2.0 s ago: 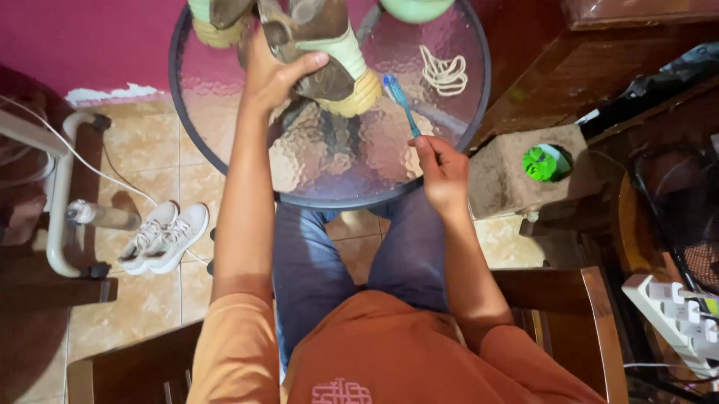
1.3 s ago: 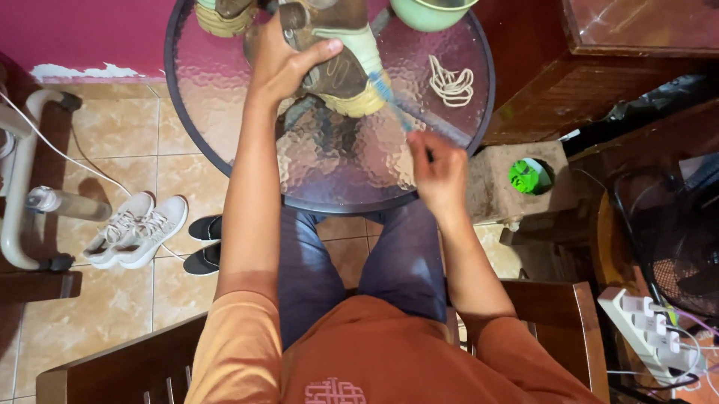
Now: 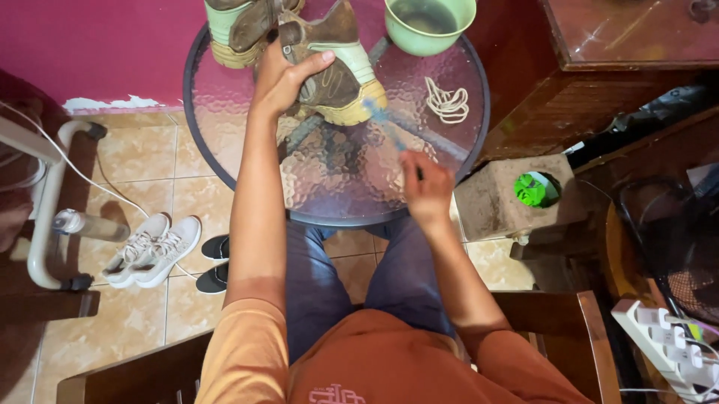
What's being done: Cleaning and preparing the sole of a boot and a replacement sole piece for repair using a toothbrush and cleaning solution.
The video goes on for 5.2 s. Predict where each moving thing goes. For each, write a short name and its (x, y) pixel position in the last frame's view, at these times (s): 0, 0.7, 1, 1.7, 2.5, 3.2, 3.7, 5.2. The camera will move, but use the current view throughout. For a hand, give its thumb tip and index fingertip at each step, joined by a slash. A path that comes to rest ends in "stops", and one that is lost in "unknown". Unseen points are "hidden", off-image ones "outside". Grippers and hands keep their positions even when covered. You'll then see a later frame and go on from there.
brown boot with yellow sole: (324, 74) (330, 90) (334, 92) (328, 91) (329, 93) (329, 91) (333, 94) (328, 97)
blue toothbrush: (393, 135) (409, 132) (392, 137) (418, 123) (410, 125) (381, 137) (378, 139) (387, 140)
left hand: (330, 55)/(319, 34) (366, 53)/(325, 65) (370, 52)/(328, 71) (340, 62)/(316, 77) (371, 52)/(303, 41) (366, 64)/(297, 37) (362, 66)/(297, 40) (359, 64)/(319, 57)
right hand: (408, 158)/(401, 155) (421, 157)/(416, 153) (408, 161)/(406, 165) (432, 151)/(419, 158) (421, 152)/(415, 154) (398, 159)/(395, 157) (394, 159)/(391, 164) (401, 159)/(402, 163)

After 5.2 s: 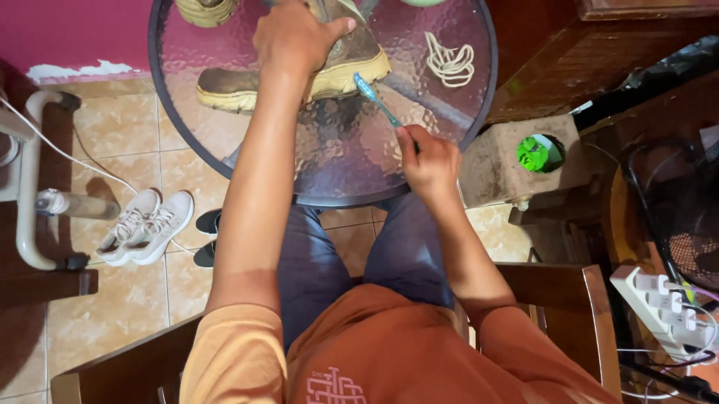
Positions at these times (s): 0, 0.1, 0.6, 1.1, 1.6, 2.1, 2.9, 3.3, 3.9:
brown boot with yellow sole: (318, 62) (315, 63) (319, 62) (313, 64) (315, 59) (310, 62) (305, 57) (309, 52) (290, 54)
blue toothbrush: (385, 110) (411, 96) (387, 99) (394, 92) (382, 85) (379, 88) (368, 94) (342, 100) (364, 76)
left hand: (352, 20)/(305, 12) (352, 21)/(304, 10) (354, 20)/(301, 5) (341, 47)/(280, 6) (332, 36)/(274, 3) (328, 32)/(265, 8) (320, 23)/(261, 10) (321, 23)/(262, 7) (292, 33)/(244, 15)
right hand: (401, 132)/(403, 135) (424, 118)/(424, 128) (403, 122)/(400, 122) (404, 117)/(403, 120) (395, 112)/(395, 117) (395, 112)/(392, 121) (381, 116)/(378, 127) (365, 117)/(364, 127) (378, 101)/(375, 115)

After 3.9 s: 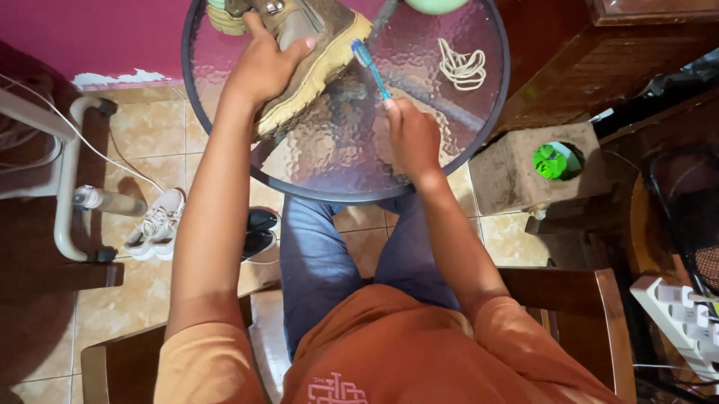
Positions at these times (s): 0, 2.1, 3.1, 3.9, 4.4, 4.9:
blue toothbrush: (377, 79) (377, 87) (337, 123) (336, 132) (338, 129) (343, 118)
left hand: (311, 38)/(268, 23) (316, 39)/(300, 11) (327, 45)/(294, 32) (320, 43)/(257, 11) (319, 40)/(259, 17) (327, 42)/(275, 26)
right hand: (391, 103)/(388, 116) (383, 114)/(383, 116) (362, 135)/(360, 133) (362, 140)/(357, 140) (359, 139)/(359, 140) (358, 139)/(362, 147)

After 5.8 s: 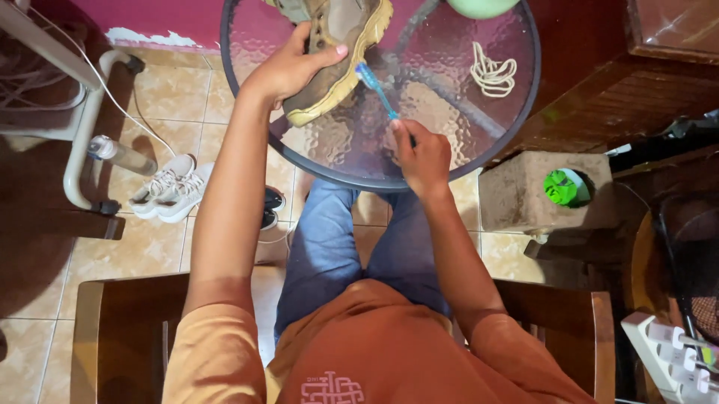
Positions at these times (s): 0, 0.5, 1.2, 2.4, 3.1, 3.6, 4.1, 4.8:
brown boot with yellow sole: (337, 47) (336, 58) (339, 59) (343, 41) (344, 50) (350, 49) (364, 67) (361, 50)
blue toothbrush: (383, 100) (375, 110) (353, 127) (349, 138) (366, 121) (388, 102) (437, 102) (478, 45)
left hand: (345, 52)/(312, 22) (348, 56)/(330, 25) (355, 58)/(342, 30) (352, 49)/(331, 22) (353, 51)/(326, 20) (351, 58)/(355, 39) (351, 104)/(361, 63) (372, 63)/(349, 36)
right hand: (392, 132)/(391, 128) (388, 142)/(383, 137) (369, 149)/(375, 167) (373, 156)/(373, 155) (378, 145)/(375, 149) (400, 130)/(395, 135) (436, 132)/(423, 133) (454, 81)/(451, 95)

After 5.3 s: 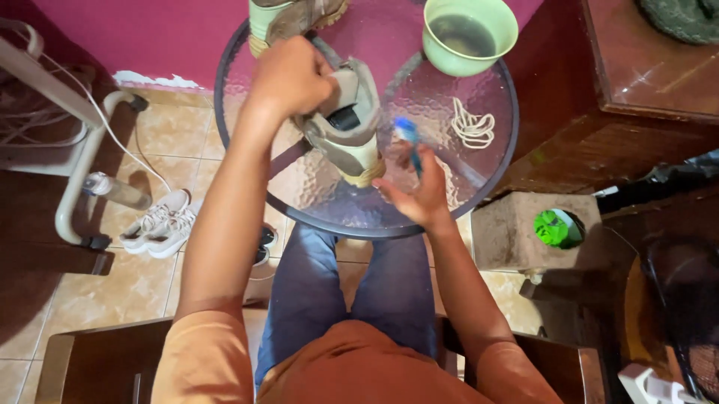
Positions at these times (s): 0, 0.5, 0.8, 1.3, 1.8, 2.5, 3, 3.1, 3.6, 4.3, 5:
brown boot with yellow sole: (343, 118) (340, 127) (340, 131) (345, 133) (353, 131) (352, 133) (357, 140) (359, 139) (345, 141) (351, 120) (357, 153)
blue toothbrush: (412, 148) (386, 174) (389, 243) (382, 246) (369, 243) (381, 237) (380, 247) (376, 243) (368, 236) (383, 211) (382, 191)
black and yellow insole: (344, 117) (344, 117) (344, 117) (357, 178) (357, 174) (355, 169) (347, 161) (343, 153) (320, 132) (348, 139) (236, 117)
left hand: (331, 91)/(336, 95) (304, 53)/(306, 57) unknown
right hand: (376, 180)/(406, 142) (361, 179)/(376, 164) (373, 209)/(387, 220) (366, 209)/(383, 222) (351, 212)/(370, 223) (359, 210)/(376, 218) (370, 210)/(382, 224) (368, 209)/(379, 223) (360, 203)/(373, 218) (373, 188)/(373, 195) (361, 174)/(369, 167)

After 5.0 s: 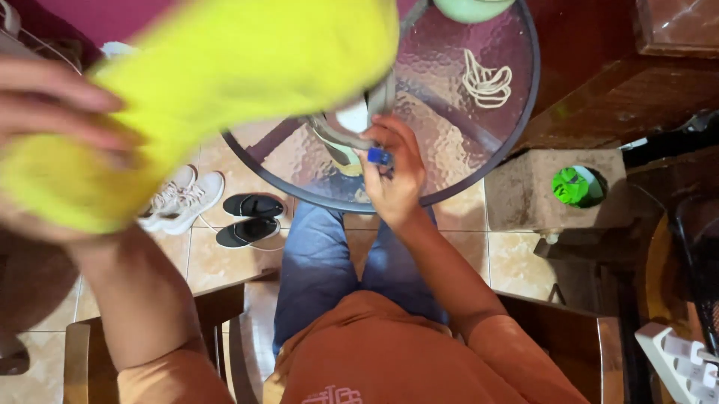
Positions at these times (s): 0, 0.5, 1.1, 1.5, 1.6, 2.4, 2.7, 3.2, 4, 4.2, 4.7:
brown boot with yellow sole: (354, 121) (344, 91) (345, 94) (336, 32) (340, 47) (356, 85) (357, 89) (359, 95) (337, 97) stops
blue toothbrush: (383, 162) (396, 187) (398, 192) (402, 207) (405, 210) (400, 205) (401, 202) (392, 204) (370, 204) (369, 207) (370, 201)
black and yellow insole: (208, 90) (251, 108) (274, 114) (262, 97) stops
white foam insole: (352, 117) (352, 117) (352, 117) (358, 99) (360, 96) (367, 77) hidden hidden (307, 102) (301, 102) (299, 93)
left hand: (170, 150)/(165, 141) (253, 148)/(265, 139) (285, 122)/(273, 94) (376, 123)/(360, 108) (373, 114)/(363, 114) (353, 142)/(361, 120) (362, 139)/(361, 119) (353, 116)/(347, 120) (287, 79)/(307, 76) (295, 74)/(306, 78) (317, 74)/(315, 77)
right hand: (359, 144)/(368, 135) (364, 153)/(378, 168) (368, 157)/(377, 162) (369, 162)/(388, 186) (370, 162)/(379, 175) (370, 166)/(388, 185) (374, 165)/(387, 182) (369, 165)/(386, 186) (350, 163)/(376, 183) stops

